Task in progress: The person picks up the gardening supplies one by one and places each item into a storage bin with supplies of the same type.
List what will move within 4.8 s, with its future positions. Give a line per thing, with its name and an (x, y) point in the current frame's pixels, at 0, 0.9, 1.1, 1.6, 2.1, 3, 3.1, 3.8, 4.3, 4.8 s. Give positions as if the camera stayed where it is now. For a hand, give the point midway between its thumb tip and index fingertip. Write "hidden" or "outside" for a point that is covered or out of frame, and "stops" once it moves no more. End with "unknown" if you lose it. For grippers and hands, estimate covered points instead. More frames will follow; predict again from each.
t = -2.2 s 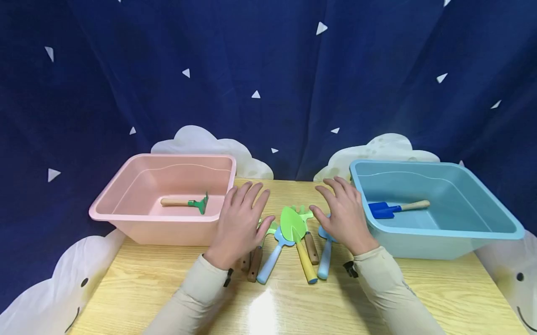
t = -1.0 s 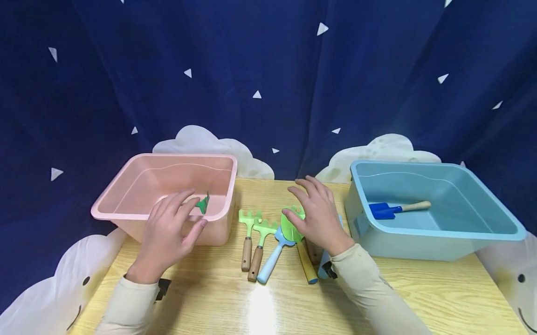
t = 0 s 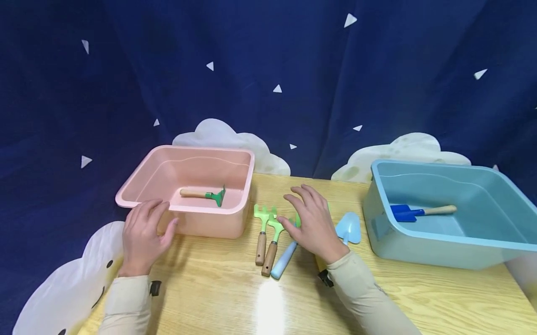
right hand: (284, 207) (273, 213) (275, 213) (285, 213) (298, 213) (315, 215) (316, 215) (327, 218) (331, 224) (309, 231)

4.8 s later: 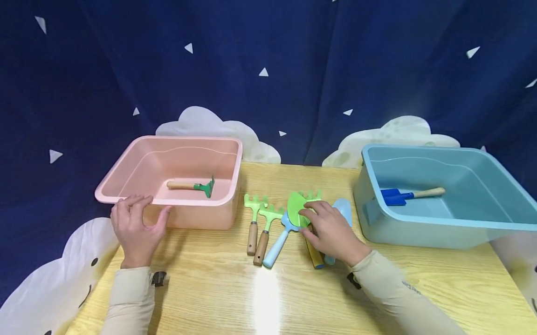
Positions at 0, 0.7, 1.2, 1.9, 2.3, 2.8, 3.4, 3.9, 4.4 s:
light green hand rake with wooden handle: (313, 198) (313, 198) (313, 198) (319, 218) (324, 218) (326, 221) (322, 222) stops
right hand: (301, 221) (282, 229) (313, 225) (323, 232) (329, 233) (332, 234) (329, 233) (328, 232) (327, 229)

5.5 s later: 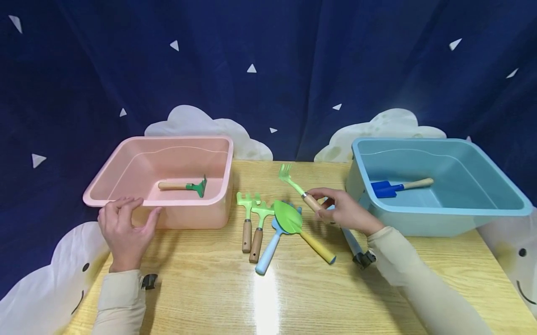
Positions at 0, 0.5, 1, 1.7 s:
light green hand rake with wooden handle: (303, 193) (287, 178) (267, 163) (222, 144)
right hand: (313, 204) (300, 188) (282, 172) (243, 153)

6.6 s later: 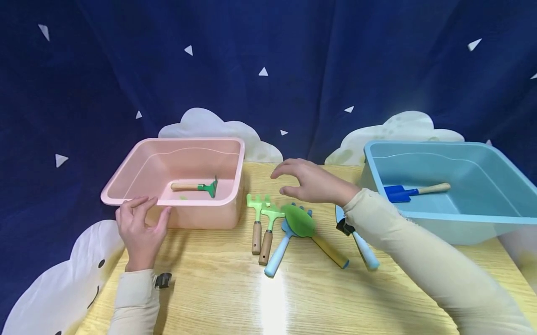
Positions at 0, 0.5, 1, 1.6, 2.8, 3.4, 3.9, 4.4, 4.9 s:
light blue garden fork: (285, 240) (285, 240) (285, 240) (285, 241) (299, 221) (298, 214) (299, 215) (299, 215) (304, 214)
green trowel with yellow handle: (315, 237) (315, 237) (315, 237) (315, 237) (325, 214) (317, 203) stops
light blue shovel: (353, 232) (353, 232) (353, 232) (353, 232) (353, 232) (353, 232) (353, 232) (353, 232) (354, 213)
right hand: (278, 185) (293, 222) (285, 245) (283, 249) (295, 232) (300, 223) (305, 225) (309, 225) (316, 224)

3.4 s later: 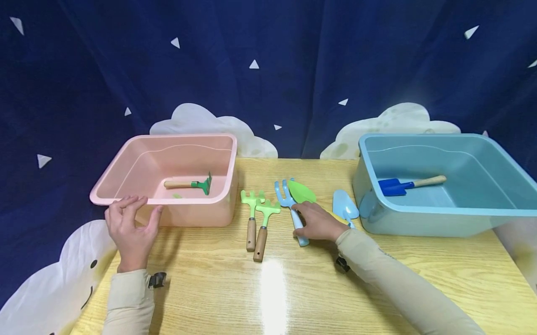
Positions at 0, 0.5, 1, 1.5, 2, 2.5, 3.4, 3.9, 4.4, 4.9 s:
light blue shovel: (351, 222) (351, 222) (351, 222) (347, 209) stops
right hand: (295, 219) (300, 221) (304, 221) (311, 219) (311, 223) (312, 223) (314, 223) (314, 222) (313, 220) (312, 216)

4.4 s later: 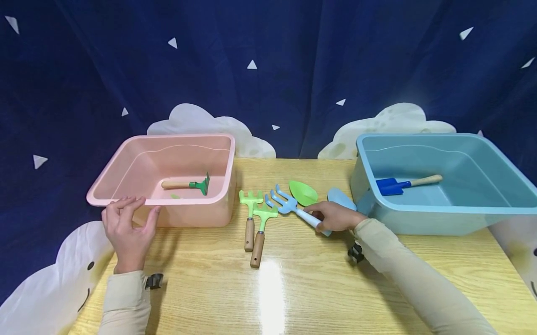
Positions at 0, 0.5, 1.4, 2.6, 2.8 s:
light blue garden fork: (297, 210) (295, 206) (287, 183) (253, 159) (244, 158)
right hand: (311, 220) (310, 216) (304, 194) (279, 171) (271, 168)

